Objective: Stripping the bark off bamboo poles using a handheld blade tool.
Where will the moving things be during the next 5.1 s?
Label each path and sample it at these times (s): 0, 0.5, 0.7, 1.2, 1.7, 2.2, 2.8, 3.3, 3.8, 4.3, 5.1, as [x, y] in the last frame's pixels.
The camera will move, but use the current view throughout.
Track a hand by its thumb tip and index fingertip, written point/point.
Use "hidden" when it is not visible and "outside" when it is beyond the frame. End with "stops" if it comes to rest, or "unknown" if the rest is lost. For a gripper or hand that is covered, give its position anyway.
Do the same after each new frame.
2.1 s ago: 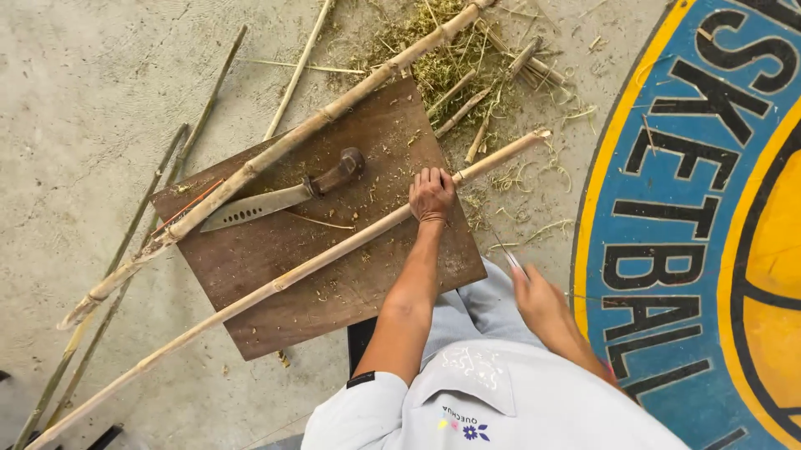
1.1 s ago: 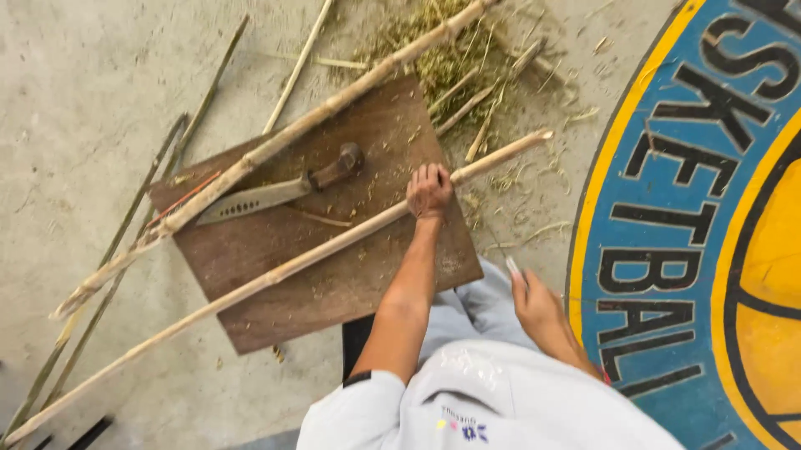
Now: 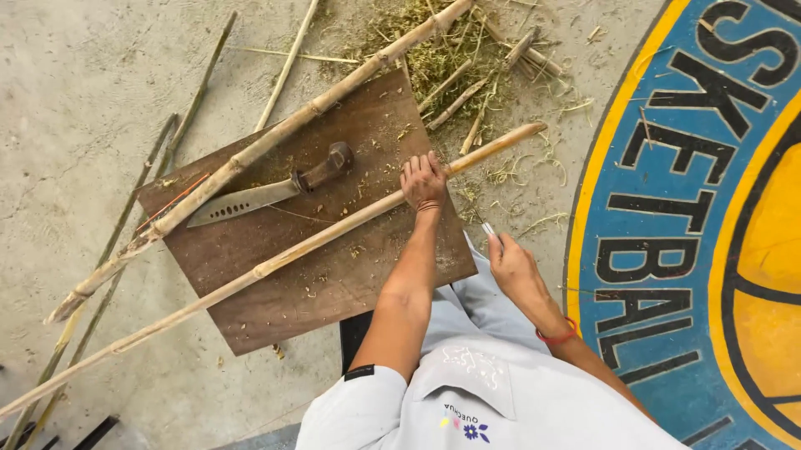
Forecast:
thin-bladed hand saw: [486, 225] [505, 256] [509, 259] [475, 215] [470, 199] [468, 193] [476, 204] [481, 213] [491, 226] [499, 248] [476, 198]
left hand: [431, 154]/[428, 165] [439, 161]/[434, 171] [441, 161]/[436, 170] [439, 162]/[435, 169] [440, 165]/[437, 171] [440, 164]/[437, 172] [440, 162]/[436, 171] [442, 161]/[439, 169] [443, 158]/[440, 166] [443, 166]/[439, 172] [440, 159]/[437, 167]
right hand: [493, 237]/[498, 246] [515, 272]/[520, 285] [518, 276]/[525, 292] [480, 225]/[486, 235] [473, 203]/[478, 213] [472, 199]/[479, 211] [484, 216]/[488, 225] [489, 224]/[493, 232] [498, 241]/[503, 250] [499, 259]/[505, 270] [481, 213]/[484, 223]

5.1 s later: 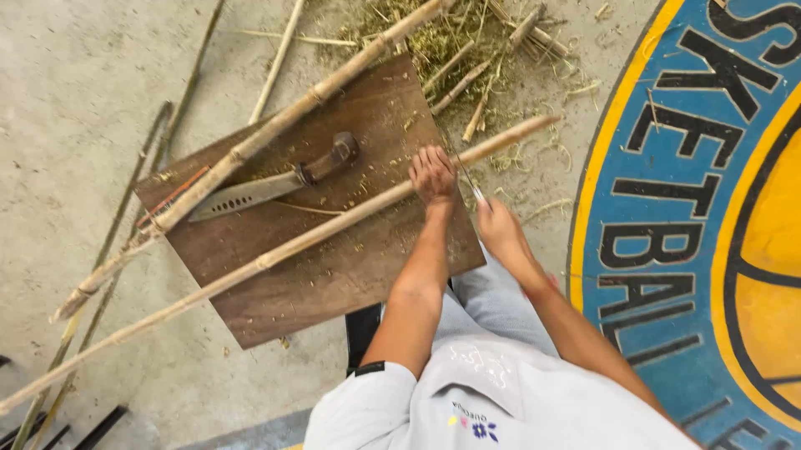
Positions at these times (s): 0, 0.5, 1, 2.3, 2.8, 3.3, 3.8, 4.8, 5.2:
thin-bladed hand saw: [476, 189] [477, 187] [477, 190] [494, 233] [494, 228] [495, 234] [498, 237] [505, 251] [480, 209]
right hand: [480, 204]/[484, 214] [482, 199]/[488, 209] [477, 202]/[481, 211] [500, 253]/[505, 259] [500, 242]/[505, 249] [503, 250]/[506, 259] [505, 254]/[506, 259] [512, 269]/[515, 277] [487, 225]/[491, 233]

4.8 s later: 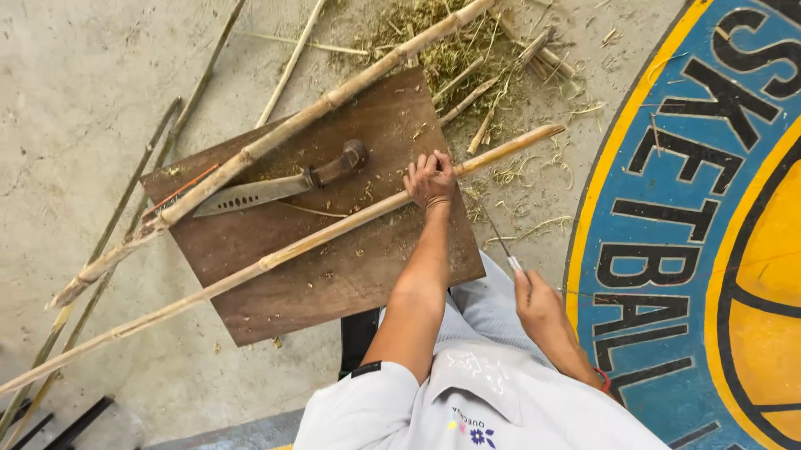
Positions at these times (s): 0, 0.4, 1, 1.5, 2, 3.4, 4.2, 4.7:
thin-bladed hand saw: [511, 256] [488, 213] [511, 259] [512, 255] [514, 252] [512, 248] [506, 254] [512, 263]
right hand: [518, 275]/[519, 283] [495, 230]/[497, 238] [515, 270]/[517, 281] [511, 270]/[514, 281] [520, 269]/[524, 282] [521, 265]/[526, 277] [513, 271]/[519, 284] [519, 281]/[524, 296]

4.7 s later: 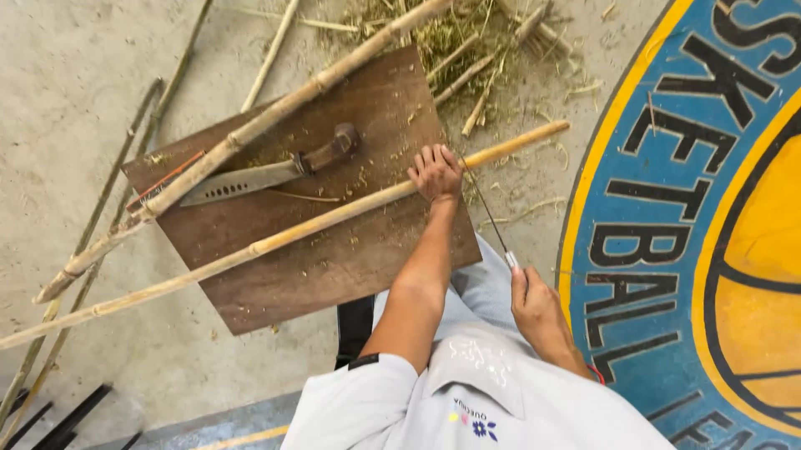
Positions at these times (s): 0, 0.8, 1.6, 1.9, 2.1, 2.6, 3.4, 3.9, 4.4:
thin-bladed hand saw: [508, 252] [484, 213] [477, 197] [476, 199] [479, 197] [479, 184] [488, 202] [485, 211] [499, 241]
left hand: [443, 148]/[440, 157] [442, 148]/[442, 156] [454, 157]/[445, 159] [425, 181]/[426, 172] [425, 183]/[425, 176] [443, 181]/[434, 173] [445, 161]/[430, 160] [440, 144]/[435, 153] [441, 144]/[436, 151]
right hand: [516, 271]/[520, 286] [488, 226]/[491, 232] [481, 210]/[485, 216] [478, 212]/[483, 218] [481, 210]/[487, 219] [484, 195]/[488, 205] [493, 216]/[497, 225] [491, 227]/[495, 233] [507, 258]/[512, 269]

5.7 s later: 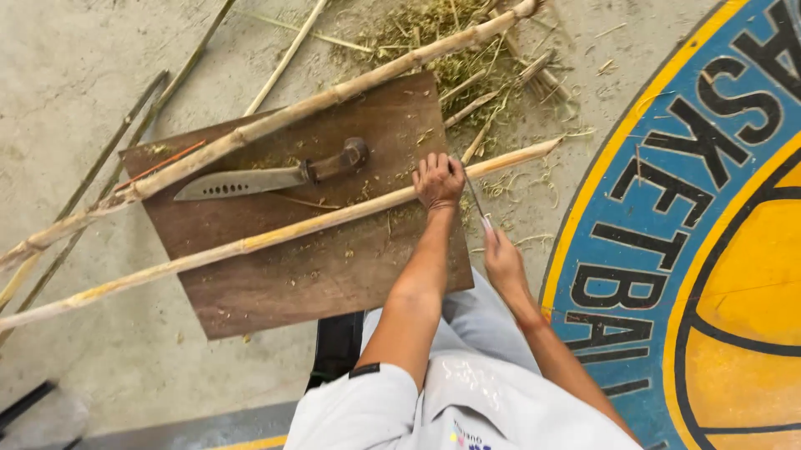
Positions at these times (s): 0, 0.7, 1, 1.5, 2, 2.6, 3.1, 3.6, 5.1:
thin-bladed hand saw: [484, 219] [498, 252] [493, 233] [498, 247] [505, 258] [506, 269] [500, 290] [519, 265] [482, 204]
right hand: [488, 229]/[488, 235] [504, 264]/[504, 272] [498, 249]/[497, 252] [502, 262]/[500, 264] [509, 275]/[508, 275] [509, 286]/[507, 296] [508, 303]/[509, 306] [528, 282]/[527, 300] [484, 216]/[486, 223]

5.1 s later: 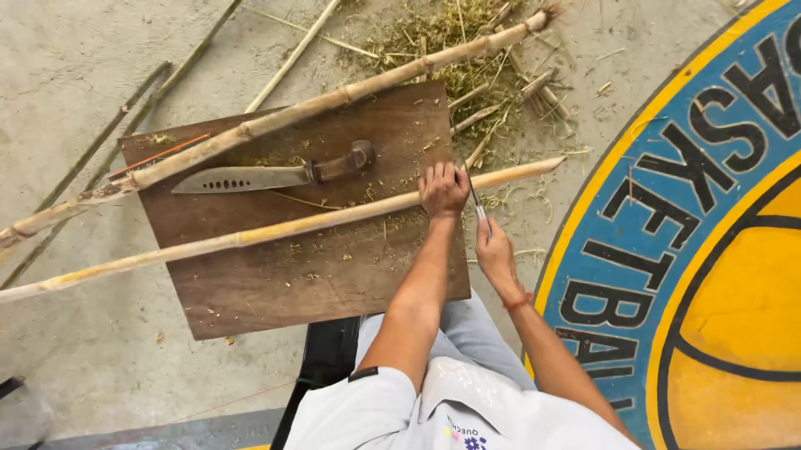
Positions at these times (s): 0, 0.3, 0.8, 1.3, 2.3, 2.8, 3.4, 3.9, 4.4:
thin-bladed hand saw: [479, 207] [489, 251] [490, 238] [480, 210] [486, 211] [513, 277] [475, 196] [490, 231] [492, 232]
thick knobby bamboo pole with bark: [280, 119] [280, 119] [280, 119] [280, 119] [280, 119] [280, 119] [280, 119] [280, 119] [273, 136]
left hand: [457, 170]/[453, 176] [455, 167]/[451, 173] [454, 166]/[452, 174] [454, 158]/[450, 166] [461, 166]/[458, 172] [455, 159]/[451, 167] [453, 160]/[449, 169] [453, 150]/[446, 155] [347, 106]/[338, 97]
right hand: [482, 220]/[483, 226] [495, 264]/[493, 275] [493, 256]/[494, 261] [483, 225]/[483, 231] [490, 221]/[492, 231] [520, 294]/[518, 314] [482, 201]/[483, 212] [495, 250]/[499, 258] [495, 249]/[499, 256]

